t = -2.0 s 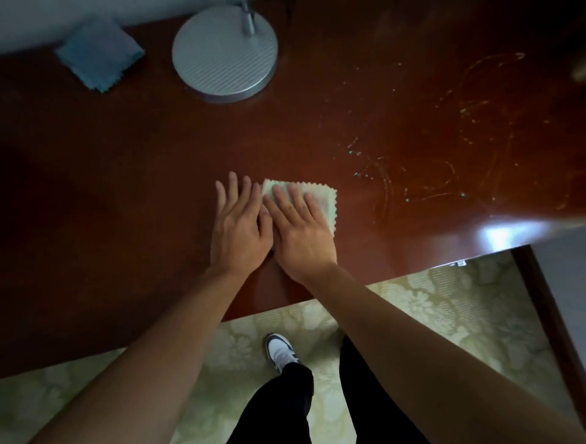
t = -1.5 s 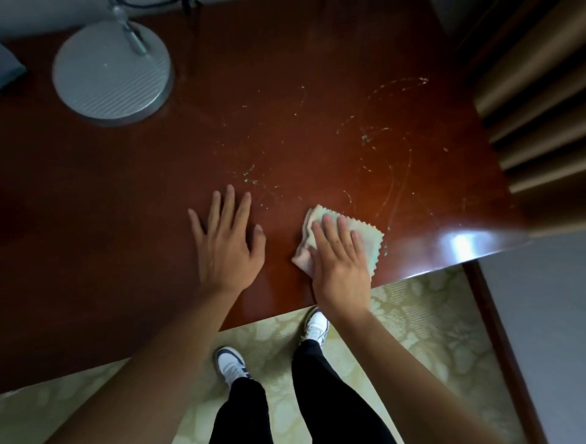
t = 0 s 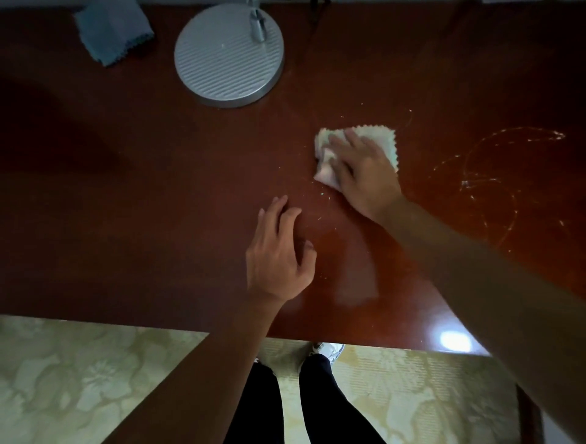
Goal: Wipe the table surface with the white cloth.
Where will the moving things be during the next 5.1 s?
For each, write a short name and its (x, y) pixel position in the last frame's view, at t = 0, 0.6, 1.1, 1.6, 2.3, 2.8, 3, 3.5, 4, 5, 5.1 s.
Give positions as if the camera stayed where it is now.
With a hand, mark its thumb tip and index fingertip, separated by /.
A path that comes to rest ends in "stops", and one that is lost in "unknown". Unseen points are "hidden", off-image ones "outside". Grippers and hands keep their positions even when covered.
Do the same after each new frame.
white cloth with zigzag edges: (355, 157) (338, 192) (396, 98) (373, 82) (378, 118) (337, 110) (346, 122) (292, 126) (261, 135) (235, 186) (220, 173)
left hand: (305, 243)/(297, 213) (305, 245)/(295, 212) (286, 186)/(291, 166) (247, 146)/(259, 147) (273, 144)/(281, 149) (263, 140)/(270, 141) (261, 130)/(270, 132) (216, 155)/(219, 154) (187, 200)/(187, 173) (184, 266)/(170, 241) (186, 269)/(172, 243)
right hand: (336, 159)/(329, 143) (322, 199)/(312, 183) (378, 88)/(382, 77) (355, 72)/(363, 57) (359, 117)/(367, 100) (323, 106)/(326, 92) (333, 123)/(333, 106) (278, 131)/(276, 113) (243, 139)/(239, 125) (216, 192)/(207, 177) (200, 177)/(194, 165)

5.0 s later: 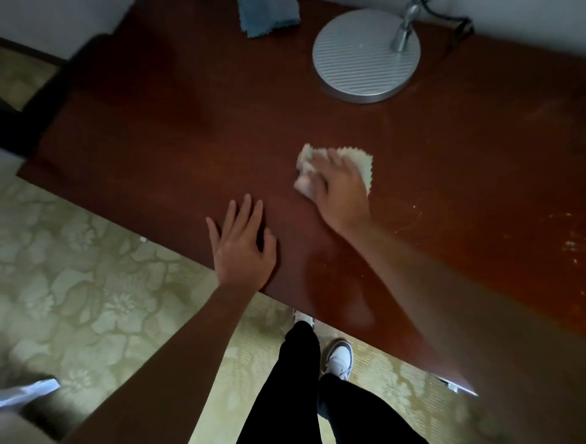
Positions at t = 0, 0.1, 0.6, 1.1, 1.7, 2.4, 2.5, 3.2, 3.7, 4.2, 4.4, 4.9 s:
white cloth with zigzag edges: (335, 174) (324, 158) (323, 185) (322, 144) (270, 191) (384, 193) (433, 174) (429, 199) (443, 215) (438, 210) (424, 257) (428, 253)
left hand: (267, 229)/(260, 203) (268, 232)/(261, 206) (270, 231)/(265, 208) (235, 216)/(227, 186) (216, 210)/(212, 187) (281, 213)/(287, 186) (319, 216)/(325, 190) (339, 218)/(340, 191) stops
right hand: (318, 173)/(312, 158) (307, 155)/(303, 143) (308, 186)/(301, 173) (302, 141)/(304, 135) (254, 196)/(248, 181) (386, 195)/(387, 169) (441, 172)/(443, 148) (403, 197)/(403, 177) (417, 210)/(417, 192) (415, 204)/(412, 187) (403, 256)/(397, 235) (408, 252)/(403, 234)

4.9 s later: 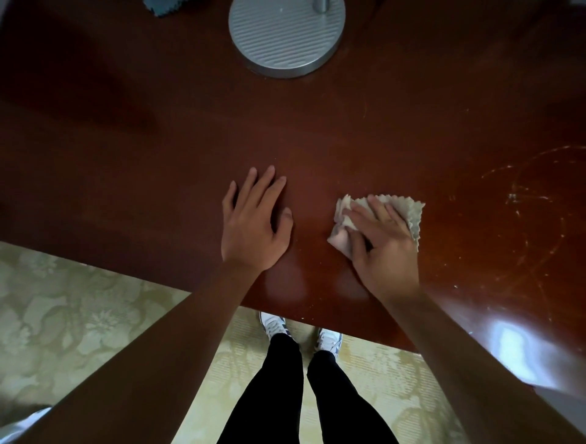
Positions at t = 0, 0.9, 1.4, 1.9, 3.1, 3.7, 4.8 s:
white cloth with zigzag edges: (377, 229) (314, 315) (321, 296) (263, 263) (222, 268) (140, 263) (77, 190)
left hand: (284, 207)/(279, 177) (286, 205)/(279, 178) (279, 200)/(282, 183) (201, 200)/(205, 177) (185, 212)/(191, 186) (107, 229)/(105, 193) (17, 240)/outside
right hand: (358, 231)/(351, 213) (294, 330)/(277, 308) (291, 295)/(292, 270) (240, 260)/(241, 237) (199, 268)/(199, 242) (113, 279)/(109, 266) (50, 199)/(48, 186)

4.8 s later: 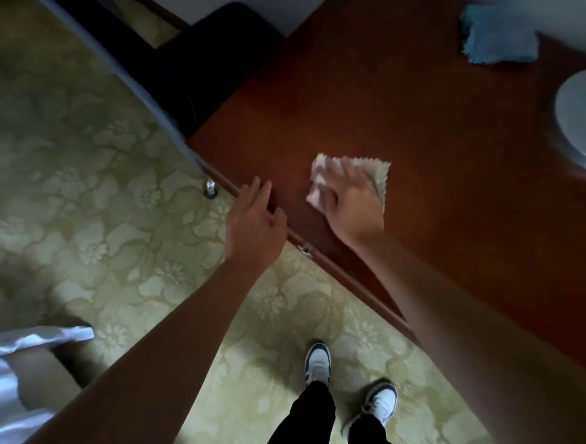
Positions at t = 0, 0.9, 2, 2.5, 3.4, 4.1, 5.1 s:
white cloth with zigzag edges: (349, 188) (474, 298) outside outside outside outside outside
left hand: (279, 208)/(266, 180) (478, 265)/(483, 224) outside outside outside outside outside
right hand: (325, 186)/(318, 171) (447, 294)/(446, 266) outside outside outside outside outside

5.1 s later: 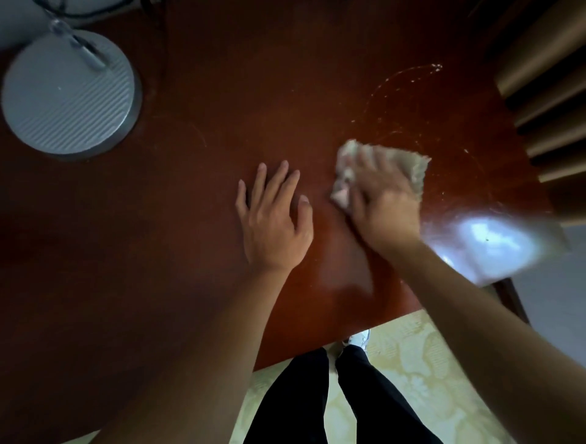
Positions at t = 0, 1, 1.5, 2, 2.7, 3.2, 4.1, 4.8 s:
white cloth with zigzag edges: (380, 179) (495, 198) (473, 169) (487, 130) (429, 66) (432, 59) (465, 85) (449, 75)
left hand: (301, 195)/(294, 172) (374, 191)/(364, 162) (378, 190)/(363, 163) (378, 190)/(363, 163) (373, 192)/(360, 165) stops
right hand: (357, 178)/(357, 155) (472, 197)/(470, 177) (446, 176)/(445, 151) (451, 135)/(459, 108) (403, 64)/(397, 43) (411, 56)/(402, 41) (449, 81)/(442, 67) (433, 69)/(423, 60)

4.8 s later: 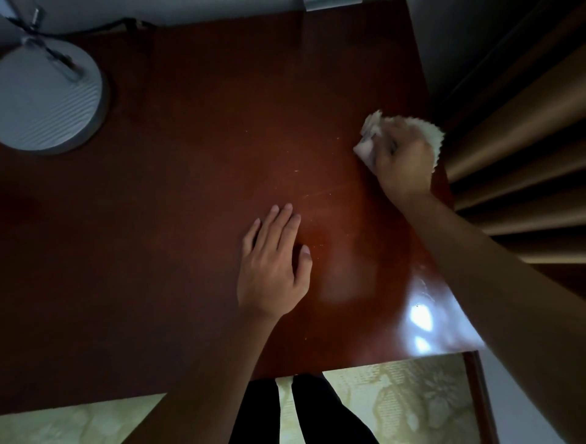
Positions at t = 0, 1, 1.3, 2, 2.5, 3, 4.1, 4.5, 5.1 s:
white cloth with zigzag edges: (399, 146) (277, 154) (285, 132) (246, 81) (238, 116) (239, 109) (358, 163) (323, 237) (276, 308)
left hand: (301, 243)/(294, 216) (224, 213)/(210, 180) (221, 212)/(210, 186) (218, 207)/(204, 185) (218, 205)/(205, 186) (219, 206)/(205, 187) (224, 214)/(213, 192) (228, 215)/(215, 191) (227, 224)/(213, 191)
right hand: (381, 138)/(379, 127) (255, 158)/(245, 142) (263, 129)/(261, 113) (221, 80)/(216, 67) (219, 123)/(206, 110) (220, 111)/(211, 98) (325, 160)/(336, 152) (303, 236)/(307, 214) (253, 306)/(256, 283)

